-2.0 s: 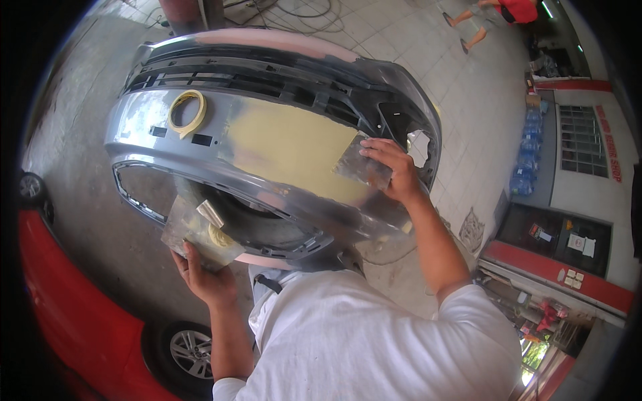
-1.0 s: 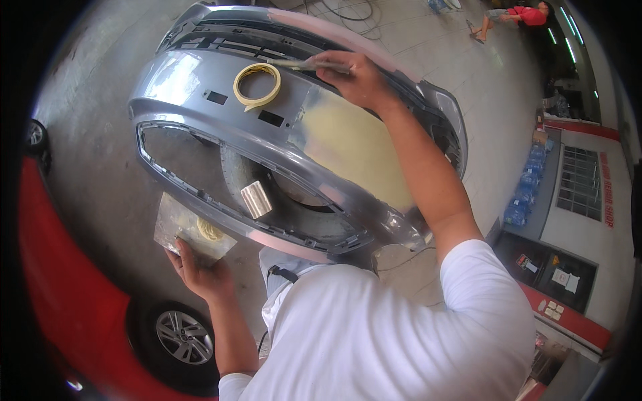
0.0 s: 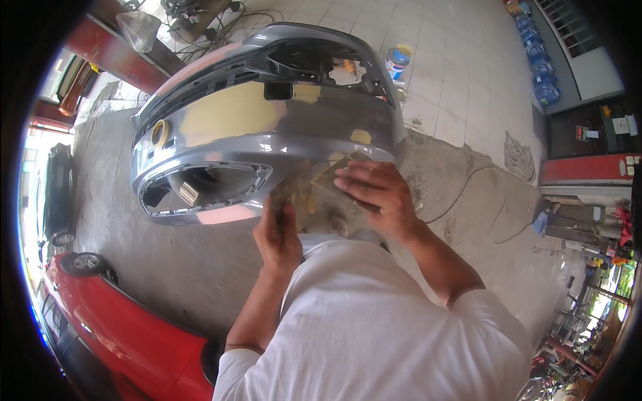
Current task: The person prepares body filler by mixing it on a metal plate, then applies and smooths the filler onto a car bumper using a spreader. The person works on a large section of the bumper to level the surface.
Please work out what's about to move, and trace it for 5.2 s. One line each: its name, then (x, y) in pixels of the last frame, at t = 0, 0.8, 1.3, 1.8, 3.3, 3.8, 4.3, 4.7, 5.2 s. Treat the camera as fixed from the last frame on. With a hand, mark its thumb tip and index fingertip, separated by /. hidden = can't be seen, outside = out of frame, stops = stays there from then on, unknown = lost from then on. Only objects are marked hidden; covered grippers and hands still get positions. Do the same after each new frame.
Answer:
metal mixing plate with yellow filler: (306, 204) (337, 205) (258, 177) (238, 191) (233, 181) (233, 180) (232, 180) stops
flat metal filler spreader: (344, 181) (377, 203) (325, 201) (306, 112) (292, 118) (291, 115) (286, 120) (297, 148) (306, 111)
left hand: (284, 205)/(279, 190) (317, 208)/(317, 189) (247, 189)/(242, 172) (227, 185)/(237, 179) (219, 173)/(235, 167) (219, 172)/(236, 166) (218, 173)/(235, 166) stops
right hand: (352, 194)/(338, 179) (367, 230)/(371, 218) (344, 212)/(320, 199) (325, 124)/(303, 107) (293, 134)/(278, 115) (301, 131)/(280, 110) (282, 137)/(268, 116) (302, 161)/(286, 136) (316, 120)/(308, 107)

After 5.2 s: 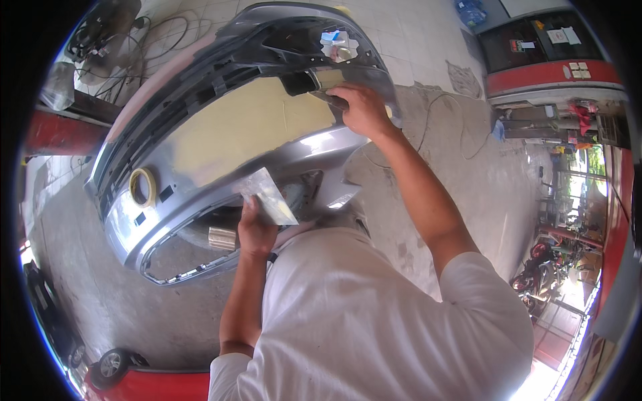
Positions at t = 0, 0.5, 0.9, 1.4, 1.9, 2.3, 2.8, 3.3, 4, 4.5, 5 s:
metal mixing plate with yellow filler: (266, 197) (269, 202) (289, 207) (296, 238) (263, 234) (283, 187) (292, 184) (293, 186) (293, 186) (290, 186) (286, 191)
flat metal filler spreader: (330, 98) (337, 179) (334, 120) (210, 164) (223, 139) (218, 136) (207, 140) (206, 138) (178, 176) (202, 158) (230, 133)
left hand: (249, 198)/(257, 180) (250, 208)/(256, 194) (277, 229)/(257, 211) (300, 248)/(287, 242) (272, 251)/(260, 241) (279, 204)/(272, 191) (285, 198)/(279, 186) (287, 200)/(280, 188) (288, 201)/(279, 188) (287, 203)/(277, 192) (284, 207)/(274, 198)
right hand: (345, 105)/(331, 94) (340, 203)/(329, 190) (346, 141)/(321, 150) (229, 152)/(218, 183) (231, 123)/(221, 161) (224, 130)/(220, 155) (224, 134)/(215, 157) (204, 131)/(201, 153) (175, 149)/(178, 189) (206, 146)/(204, 179) (247, 133)/(241, 158)

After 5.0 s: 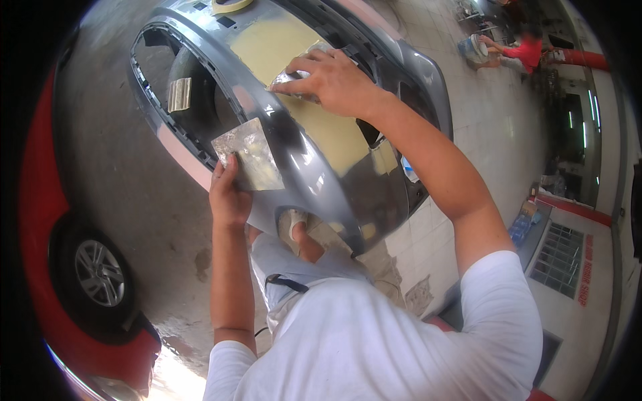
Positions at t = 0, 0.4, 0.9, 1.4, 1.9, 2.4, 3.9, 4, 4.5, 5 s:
metal mixing plate with yellow filler: (248, 155) (242, 155) (236, 151) (230, 148) (348, 221) (280, 227) (322, 223) (331, 221) (287, 236) (178, 243)
flat metal filler spreader: (304, 73) (333, 104) (359, 142) (372, 169) (399, 233) (350, 54) (411, 243) (407, 262) (375, 98) (270, 20)
left hand: (229, 158)/(236, 145) (222, 158)/(229, 143) (215, 153)/(223, 140) (208, 152)/(219, 138) (336, 230)/(330, 205) (260, 234)/(263, 208) (303, 238)/(300, 215) (315, 239)/(311, 215) (266, 244)/(268, 220) (164, 250)/(170, 238)
right hand: (306, 92)/(276, 92) (326, 127)/(298, 121) (345, 165)/(323, 160) (363, 191)/(342, 185) (380, 264)/(392, 255) (360, 64)/(335, 49) (395, 261)/(412, 260) (391, 268)/(411, 266) (381, 114)/(358, 90) (292, 30)/(262, 21)

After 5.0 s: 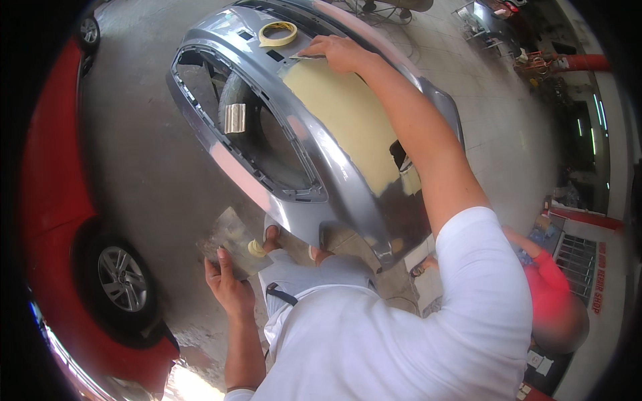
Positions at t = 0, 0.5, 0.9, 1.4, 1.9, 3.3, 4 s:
metal mixing plate with yellow filler: (233, 246) (282, 251) (321, 260) (378, 251) (338, 251) (331, 191) (301, 198)
flat metal filler spreader: (309, 55) (369, 113) (403, 180) (425, 235) (437, 172) (362, 251) (395, 180)
left hand: (220, 251)/(224, 241) (266, 256)/(266, 243) (310, 267)/(308, 252) (370, 258)/(368, 239) (327, 255)/(327, 240) (307, 187)/(310, 172) (286, 191)/(292, 176)
right hand: (328, 66)/(303, 56) (369, 131)/(350, 121) (397, 200)/(385, 191) (413, 244)/(409, 234) (448, 171)/(441, 144) (376, 261)/(383, 251) (394, 201)/(400, 181)

